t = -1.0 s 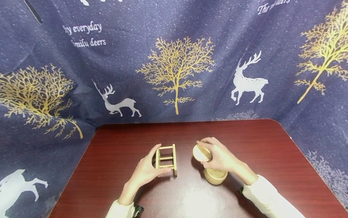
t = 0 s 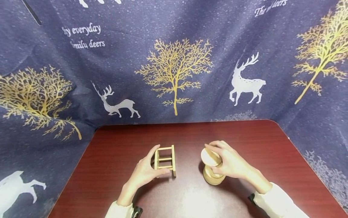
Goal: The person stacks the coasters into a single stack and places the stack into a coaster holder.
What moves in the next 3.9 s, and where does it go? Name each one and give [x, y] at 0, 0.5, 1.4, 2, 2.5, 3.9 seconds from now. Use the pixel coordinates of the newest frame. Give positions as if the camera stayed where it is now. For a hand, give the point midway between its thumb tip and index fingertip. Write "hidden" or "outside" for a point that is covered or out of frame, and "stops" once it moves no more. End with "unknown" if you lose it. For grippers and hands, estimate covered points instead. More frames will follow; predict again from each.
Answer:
round wooden coaster: [211, 157] [213, 160] [215, 166] stops
right hand: [209, 157] [210, 160] [212, 166] [212, 168] [211, 168] [216, 177]

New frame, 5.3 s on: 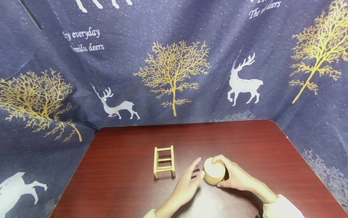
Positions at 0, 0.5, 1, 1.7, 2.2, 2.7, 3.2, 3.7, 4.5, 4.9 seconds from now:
stack of round wooden coasters: [214, 171] [214, 171] [214, 171] [213, 172] [211, 172] [209, 169] [207, 163] [208, 163] stops
left hand: [202, 166] [200, 161] [204, 166] [206, 167] [204, 167] [201, 165] [198, 159] stops
right hand: [214, 176] [215, 176] [215, 176] [214, 177] [212, 177] [210, 173] [209, 163] [204, 162] stops

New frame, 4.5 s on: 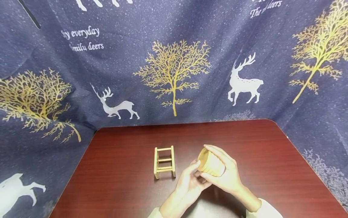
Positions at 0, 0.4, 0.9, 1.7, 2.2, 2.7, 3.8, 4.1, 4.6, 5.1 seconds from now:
stack of round wooden coasters: [211, 162] [212, 162] [207, 160] [197, 157] [188, 154] [176, 152] [162, 156] [162, 158] stops
left hand: [201, 160] [201, 161] [196, 159] [186, 156] [178, 153] [166, 152] [153, 156] [153, 158] [153, 158] [151, 154]
right hand: [203, 161] [204, 160] [199, 159] [188, 156] [179, 153] [166, 152] [153, 157] [153, 159] stops

